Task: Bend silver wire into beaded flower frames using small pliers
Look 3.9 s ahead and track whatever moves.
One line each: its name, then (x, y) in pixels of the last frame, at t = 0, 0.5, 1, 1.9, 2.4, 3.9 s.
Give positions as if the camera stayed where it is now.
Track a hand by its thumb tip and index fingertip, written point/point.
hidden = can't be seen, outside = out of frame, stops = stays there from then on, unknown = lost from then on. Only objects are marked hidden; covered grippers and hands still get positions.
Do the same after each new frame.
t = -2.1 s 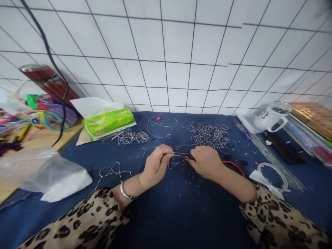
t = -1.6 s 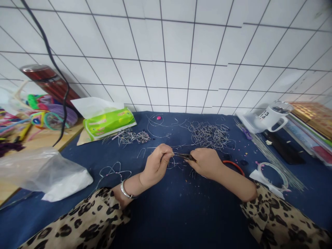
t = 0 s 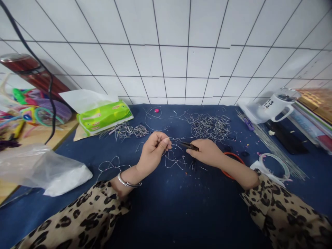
small yellow-handled pliers: (192, 147) (191, 146) (194, 145) (188, 153) (189, 149) (191, 150)
silver wire flower frame: (175, 154) (173, 151) (175, 156) (174, 169) (177, 167) (178, 163)
left hand: (169, 139)/(168, 141) (163, 134)/(164, 137) (170, 139)/(171, 141) (179, 151)/(179, 152) (181, 151)/(180, 149) (179, 152)/(178, 156)
right hand: (188, 150)/(195, 153) (185, 150)/(188, 153) (187, 148)/(190, 152) (182, 158)/(186, 159) (184, 154)/(186, 156) (188, 153)/(188, 158)

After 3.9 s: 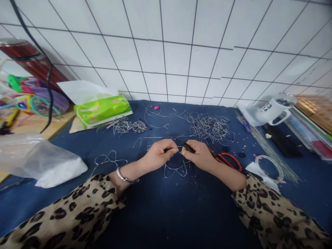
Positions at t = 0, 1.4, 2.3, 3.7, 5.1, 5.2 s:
small yellow-handled pliers: (189, 148) (191, 149) (197, 142) (194, 142) (191, 144) (191, 145)
left hand: (177, 149)/(176, 153) (176, 149)/(175, 153) (180, 153)/(180, 150) (178, 151)/(180, 151) (173, 139)/(173, 145) (172, 139)/(172, 145)
right hand: (186, 151)/(186, 155) (186, 151)/(187, 154) (188, 144)/(190, 147) (186, 146)/(185, 150) (183, 149)/(184, 151) (183, 151)/(183, 153)

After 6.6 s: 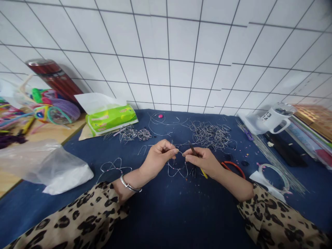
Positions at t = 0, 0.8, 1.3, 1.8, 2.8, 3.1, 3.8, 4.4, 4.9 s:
small yellow-handled pliers: (195, 153) (196, 154) (193, 158) (192, 160) (191, 162) (191, 163) (193, 159) (192, 160) (202, 147)
silver wire flower frame: (178, 162) (180, 161) (177, 166) (176, 168) (176, 171) (174, 170) (177, 170) (174, 165) (173, 158)
left hand: (178, 151)/(174, 151) (178, 148)/(178, 152) (178, 149)/(181, 146) (179, 153)/(181, 155) (179, 151)/(176, 155) (178, 150)/(176, 153) (179, 152)/(176, 154) (177, 149)/(174, 151) (172, 142)/(169, 144)
right hand: (187, 157)/(184, 156) (188, 156)/(187, 158) (185, 160)/(187, 164) (184, 162)/(185, 165) (184, 164)/(185, 167) (185, 165)/(184, 168) (184, 161)/(186, 165) (185, 162)/(186, 165) (195, 145)/(191, 151)

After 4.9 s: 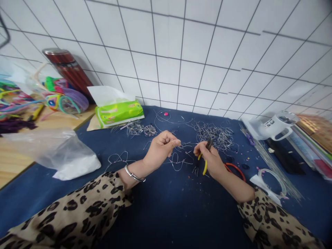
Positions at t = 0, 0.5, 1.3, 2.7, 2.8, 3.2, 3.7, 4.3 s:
small yellow-handled pliers: (208, 147) (214, 156) (213, 181) (191, 156) (191, 157) (189, 157) stops
silver wire flower frame: (179, 155) (178, 154) (173, 174) (175, 164) (175, 164) (174, 163) (174, 167) (174, 164)
left hand: (180, 141)/(176, 142) (174, 134)/(172, 136) (168, 153)/(166, 154) (173, 158)/(174, 155) (173, 159)/(175, 156) (171, 158)/(171, 159) (168, 160)/(174, 160) (172, 159)/(174, 159)
right hand: (201, 145)/(197, 151) (208, 154)/(201, 159) (205, 181)/(203, 178) (187, 159)/(192, 160) stops

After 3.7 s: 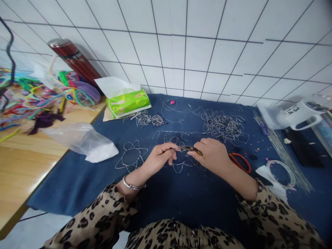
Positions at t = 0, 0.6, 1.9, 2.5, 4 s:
left hand: (174, 151)/(180, 150) (177, 150)/(180, 150) (178, 152)/(179, 155) (178, 153)/(179, 154) (179, 153)/(179, 157)

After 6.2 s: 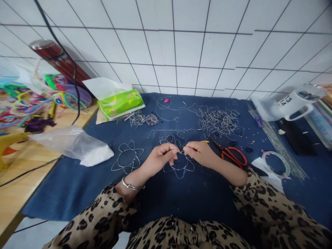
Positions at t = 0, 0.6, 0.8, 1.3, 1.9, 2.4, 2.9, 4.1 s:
silver wire flower frame: (179, 161) (180, 161) (181, 162) (183, 166) (180, 163) (181, 160) (181, 159) (170, 162)
left hand: (177, 151)/(179, 152) (178, 152)/(180, 155) (177, 153)/(181, 152) (180, 158)/(183, 159) (179, 152)/(179, 155) (178, 152)/(178, 152) (173, 145)/(174, 150) (162, 162)/(168, 150)
right hand: (186, 148)/(186, 155) (183, 153)/(185, 156) (184, 152)/(187, 157) (183, 152)/(185, 154) (185, 156)/(185, 156) (186, 152)/(187, 153) (187, 146)/(188, 150) (182, 153)/(179, 152)

